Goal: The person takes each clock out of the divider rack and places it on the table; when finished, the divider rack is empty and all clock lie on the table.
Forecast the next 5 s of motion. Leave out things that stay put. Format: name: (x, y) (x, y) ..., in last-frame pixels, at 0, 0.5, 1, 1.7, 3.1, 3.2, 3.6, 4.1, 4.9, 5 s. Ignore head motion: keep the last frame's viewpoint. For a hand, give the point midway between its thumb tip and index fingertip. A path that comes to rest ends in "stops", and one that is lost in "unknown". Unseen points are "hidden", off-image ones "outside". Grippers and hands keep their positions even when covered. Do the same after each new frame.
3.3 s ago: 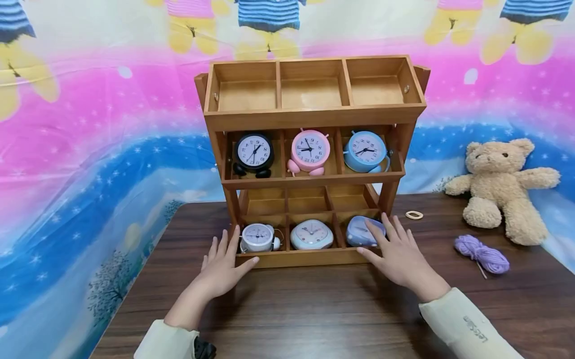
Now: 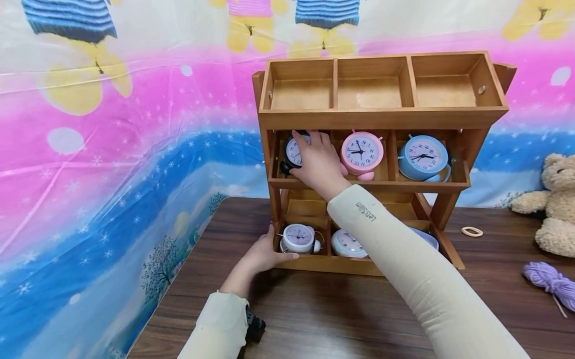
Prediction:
black twin-bell alarm clock: (299, 153) (299, 152) (299, 150) (300, 146) (296, 218) (297, 228) (300, 264) (298, 286) stops
right hand: (286, 152) (286, 151) (286, 149) (285, 145) (281, 212) (282, 222) (286, 256) (285, 278) (280, 281) (280, 281)

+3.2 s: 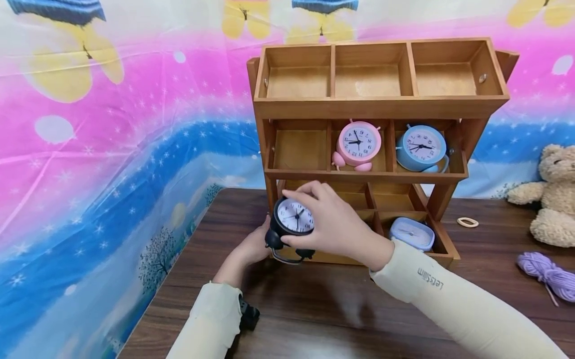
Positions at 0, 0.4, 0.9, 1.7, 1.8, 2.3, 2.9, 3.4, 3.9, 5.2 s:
black twin-bell alarm clock: (293, 220) (296, 256) (294, 277) stops
right hand: (278, 214) (282, 248) (281, 270) (276, 272) (277, 273) (277, 273) (281, 238) (310, 175) (327, 149) (340, 143)

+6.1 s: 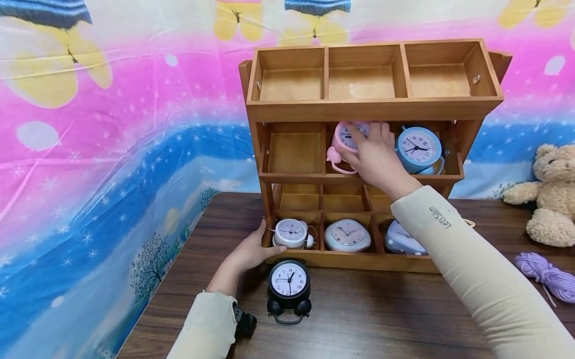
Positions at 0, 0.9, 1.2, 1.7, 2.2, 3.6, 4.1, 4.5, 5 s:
pink twin-bell alarm clock: (352, 140) (352, 154) (352, 176) (353, 214) (353, 249) (349, 281) stops
right hand: (335, 140) (335, 150) (335, 172) (334, 208) (331, 245) (329, 276) stops

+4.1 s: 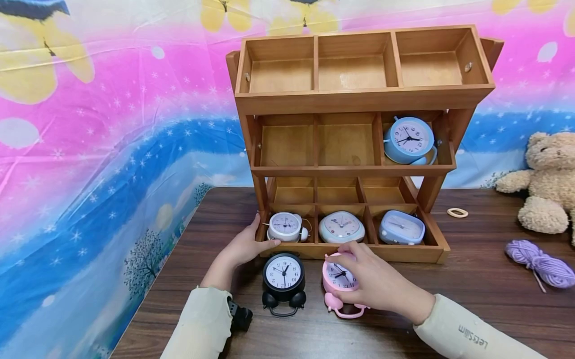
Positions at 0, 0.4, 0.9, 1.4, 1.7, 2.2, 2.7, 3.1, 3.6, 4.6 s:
right hand: (323, 272) (323, 273) (323, 273) (322, 264) (328, 227) (352, 180) (371, 153) (387, 137) (396, 136) (393, 137)

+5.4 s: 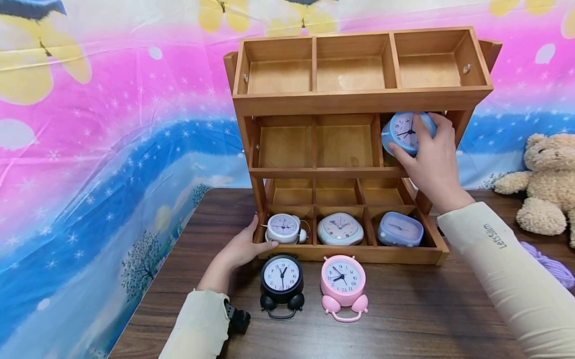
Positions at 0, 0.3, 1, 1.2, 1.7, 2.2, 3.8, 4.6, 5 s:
round blue alarm clock: (409, 135) (412, 133) (415, 148) (416, 157) (414, 200) (420, 242) (418, 279) (408, 272) (408, 272)
right hand: (393, 131) (396, 127) (395, 144) (394, 155) (392, 198) (393, 235) (392, 268) (382, 240) (351, 221)

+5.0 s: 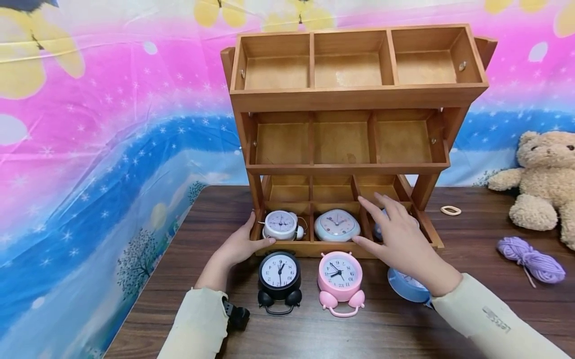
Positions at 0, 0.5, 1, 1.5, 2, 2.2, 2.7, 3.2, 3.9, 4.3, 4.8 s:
right hand: (348, 218) (320, 211) (294, 211) (278, 216) (272, 218) (271, 218) (270, 220) (270, 219) (270, 208) (272, 206) (273, 219)

